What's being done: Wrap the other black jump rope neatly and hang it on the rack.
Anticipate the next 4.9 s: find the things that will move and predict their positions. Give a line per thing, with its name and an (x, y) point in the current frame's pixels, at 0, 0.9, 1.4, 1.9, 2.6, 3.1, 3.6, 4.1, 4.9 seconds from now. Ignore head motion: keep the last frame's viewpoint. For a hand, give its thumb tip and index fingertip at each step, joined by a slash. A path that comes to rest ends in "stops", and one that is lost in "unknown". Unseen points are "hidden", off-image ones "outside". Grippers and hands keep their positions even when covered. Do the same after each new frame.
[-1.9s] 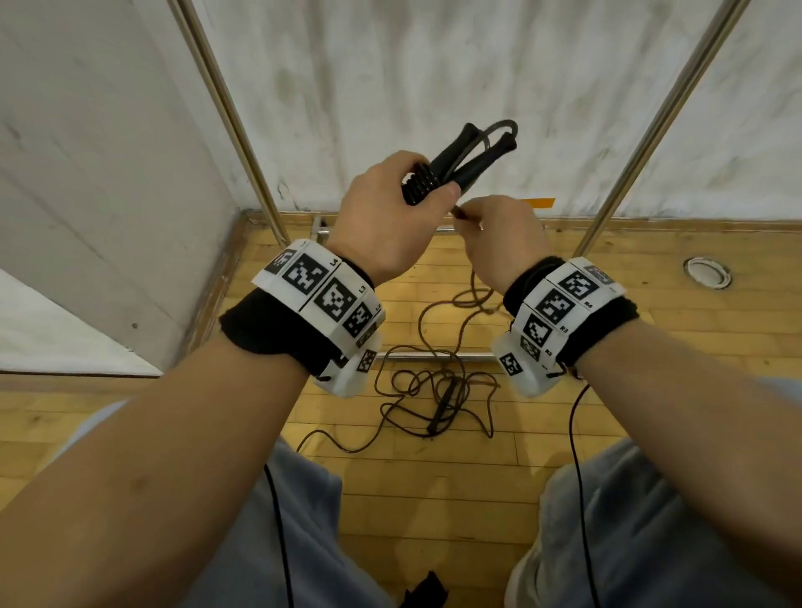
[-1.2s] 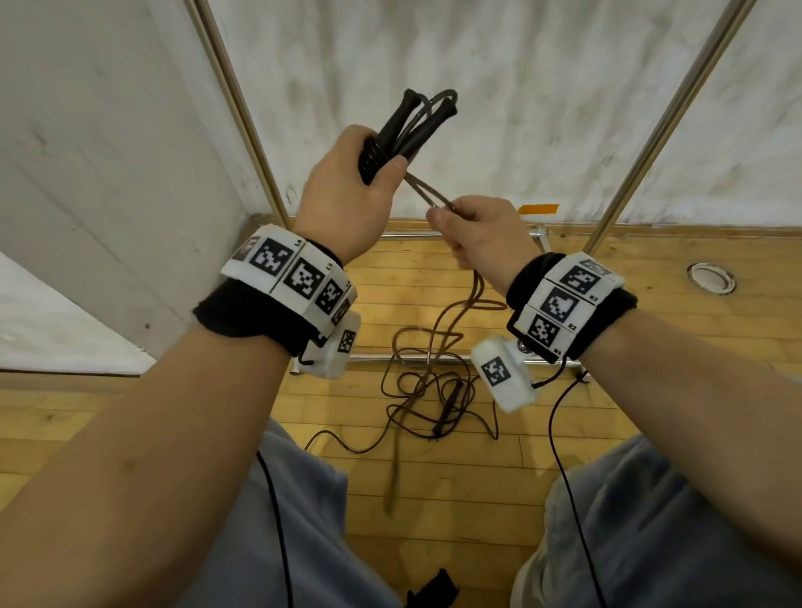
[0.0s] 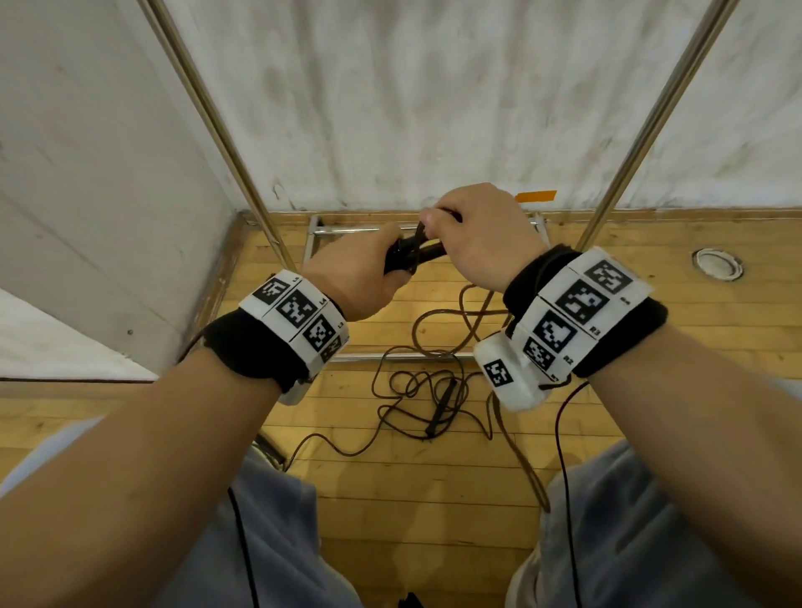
dark jump rope with black handles: (403, 253) (409, 209) (399, 191) (397, 191) (387, 248) (435, 277) (414, 212) (322, 161) (393, 218)
left hand: (407, 268)/(401, 245) (426, 217)/(403, 222) (413, 193)/(399, 194) (404, 187)/(395, 208) (394, 265)/(384, 240) (457, 294)/(434, 282) (434, 218)/(413, 210) (346, 153)/(330, 153) (408, 199)/(409, 217)
right hand: (424, 200)/(434, 236) (419, 211)/(430, 250) (420, 219)/(417, 219) (394, 249)/(383, 268) (417, 230)/(425, 260) (435, 207)/(468, 244) (430, 215)/(434, 241) (424, 283)/(445, 286) (421, 250)/(407, 240)

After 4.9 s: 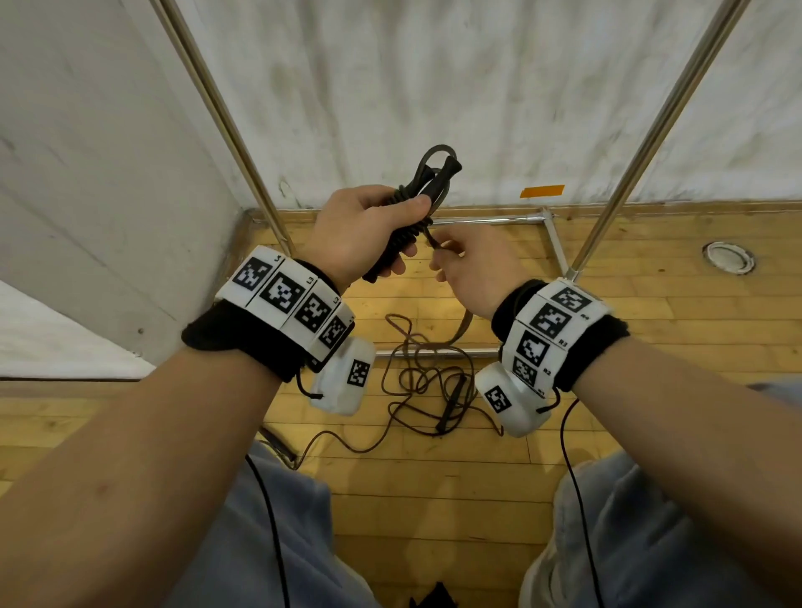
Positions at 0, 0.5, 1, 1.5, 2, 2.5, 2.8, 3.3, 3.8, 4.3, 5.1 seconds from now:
dark jump rope with black handles: (409, 213) (387, 180) (445, 205) (332, 160) (408, 243) (450, 270) (435, 246) (437, 205) (374, 175) (402, 262) (423, 211)
left hand: (425, 193)/(425, 211) (403, 171)/(403, 172) (462, 213)/(461, 202) (355, 157)/(343, 149) (419, 266)/(416, 243) (473, 289)/(443, 277) (459, 260)/(442, 230) (462, 208)/(445, 191) (399, 174)/(382, 164) (410, 277)/(401, 258) (454, 218)/(428, 209)
right hand: (436, 245)/(421, 235) (400, 230)/(413, 270) (464, 216)/(465, 215) (403, 249)/(402, 272) (447, 186)/(453, 224) (451, 182)/(465, 224) (454, 200)/(446, 216) (463, 214)/(456, 224) (427, 237)/(420, 262) (430, 249)/(443, 273) (455, 211)/(447, 238)

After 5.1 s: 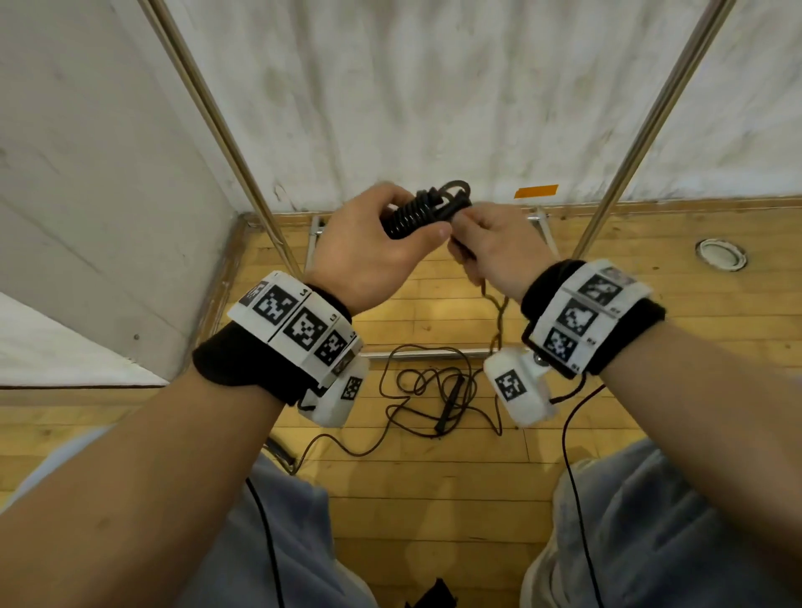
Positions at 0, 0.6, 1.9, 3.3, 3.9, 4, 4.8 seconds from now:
dark jump rope with black handles: (417, 213) (369, 198) (427, 267) (392, 229) (423, 272) (433, 276) (438, 223)
left hand: (449, 220)/(423, 211) (391, 203)/(366, 192) (464, 287)/(440, 275) (400, 241)/(383, 220) (417, 282)/(414, 265) (425, 287)/(424, 269) (470, 235)/(422, 230)
right hand: (449, 212)/(441, 239) (414, 249)/(409, 266) (433, 215)/(435, 232) (426, 249)/(434, 279) (438, 221)/(452, 248) (440, 214)/(455, 244) (461, 226)/(455, 239)

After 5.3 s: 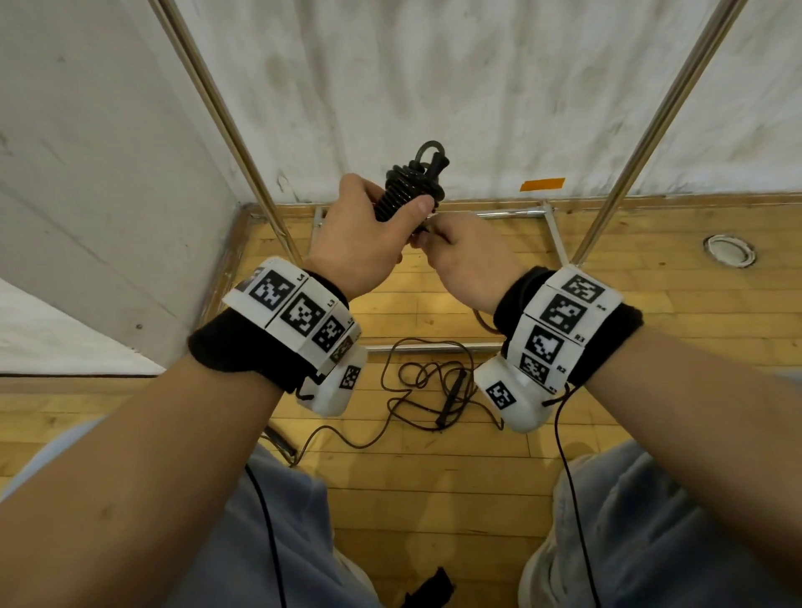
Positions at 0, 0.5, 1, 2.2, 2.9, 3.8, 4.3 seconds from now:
dark jump rope with black handles: (406, 194) (396, 204) (400, 205) (431, 188) (419, 182) (412, 181) (420, 191)
left hand: (425, 190)/(386, 198) (410, 217)/(378, 208) (422, 216)/(401, 215) (457, 191)/(438, 180) (443, 172)/(420, 183) (424, 180)/(402, 177) (443, 215)/(413, 187)
right hand: (417, 231)/(412, 248) (425, 236)/(429, 262) (430, 235)/(434, 261) (473, 177)/(463, 189) (450, 199)/(436, 214) (437, 204)/(423, 210) (430, 204)/(430, 215)

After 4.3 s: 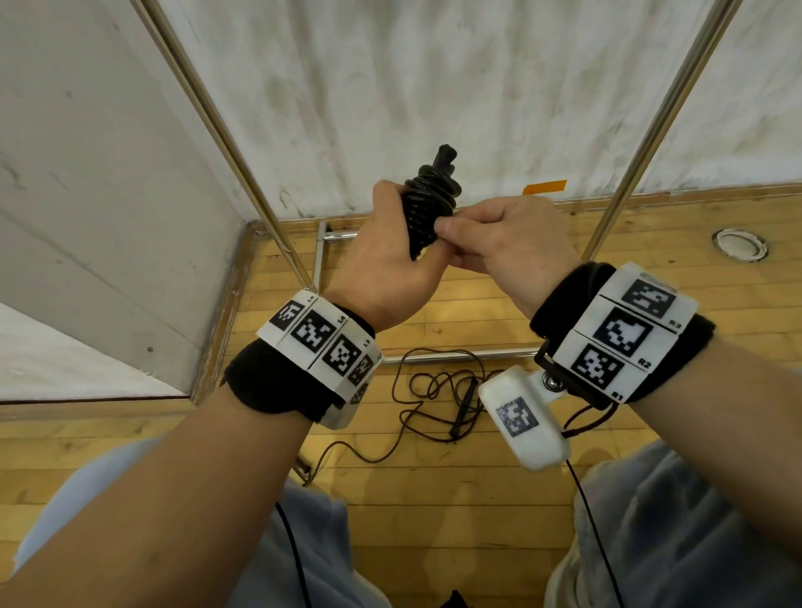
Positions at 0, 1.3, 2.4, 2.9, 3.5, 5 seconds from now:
dark jump rope with black handles: (425, 207) (414, 203) (426, 253) (427, 259) (422, 266) (422, 264)
left hand: (449, 229)/(418, 203) (438, 209)/(409, 177) (434, 248)/(443, 232) (429, 248)/(442, 241) (422, 248)/(430, 238) (424, 250)/(435, 231)
right hand: (436, 220)/(436, 230) (447, 198)/(441, 194) (441, 250)/(452, 243) (438, 265)/(444, 253) (438, 253)/(433, 242) (434, 246)/(439, 236)

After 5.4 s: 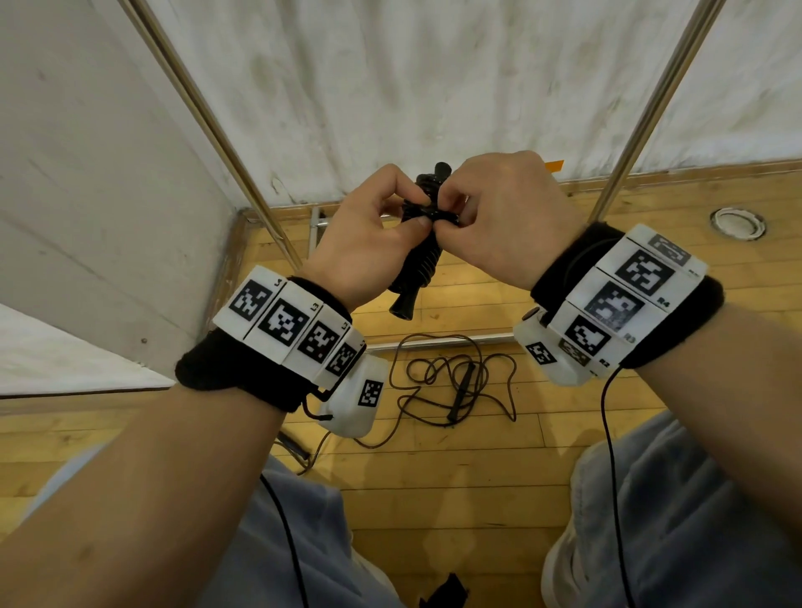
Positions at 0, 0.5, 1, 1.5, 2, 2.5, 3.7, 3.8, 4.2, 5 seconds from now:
dark jump rope with black handles: (422, 238) (412, 215) (411, 194) (408, 166) (403, 151) (407, 164) (402, 214) (403, 218) (421, 233) (450, 177)
left hand: (424, 217)/(426, 208) (408, 161)/(445, 190) (405, 159)/(421, 188) (413, 161)/(404, 135) (429, 106)/(419, 123) (434, 131)/(426, 133) (439, 161)/(412, 152) (450, 156)/(419, 166) (450, 180)/(441, 189) (437, 91)/(451, 106)
right hand: (436, 216)/(441, 213) (430, 201)/(431, 195) (426, 188)/(431, 189) (434, 160)/(420, 174) (456, 138)/(450, 165) (443, 158)/(433, 182) (452, 131)/(436, 152) (445, 130)/(434, 160) (489, 134)/(471, 154) (464, 55)/(458, 33)

